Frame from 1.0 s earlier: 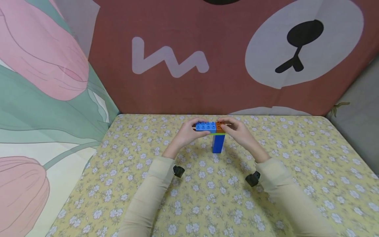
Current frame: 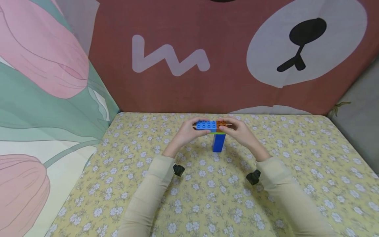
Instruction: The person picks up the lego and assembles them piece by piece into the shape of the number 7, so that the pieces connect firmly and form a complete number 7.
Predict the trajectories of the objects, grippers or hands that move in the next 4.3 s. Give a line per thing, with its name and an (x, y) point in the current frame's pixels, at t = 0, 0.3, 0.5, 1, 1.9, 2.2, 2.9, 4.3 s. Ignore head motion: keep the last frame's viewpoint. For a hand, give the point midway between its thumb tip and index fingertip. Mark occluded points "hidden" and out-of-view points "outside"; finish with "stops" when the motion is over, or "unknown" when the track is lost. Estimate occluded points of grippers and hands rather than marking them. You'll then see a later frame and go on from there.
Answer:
multicolored lego number 7: (216, 133) (216, 133) (216, 133) (215, 131) (216, 134) (216, 136) (214, 139) (213, 142)
left hand: (211, 126) (207, 125) (204, 125) (200, 123) (199, 123) (199, 124) (198, 127) (196, 131)
right hand: (220, 123) (221, 125) (221, 124) (224, 124) (225, 123) (224, 125) (222, 129) (222, 135)

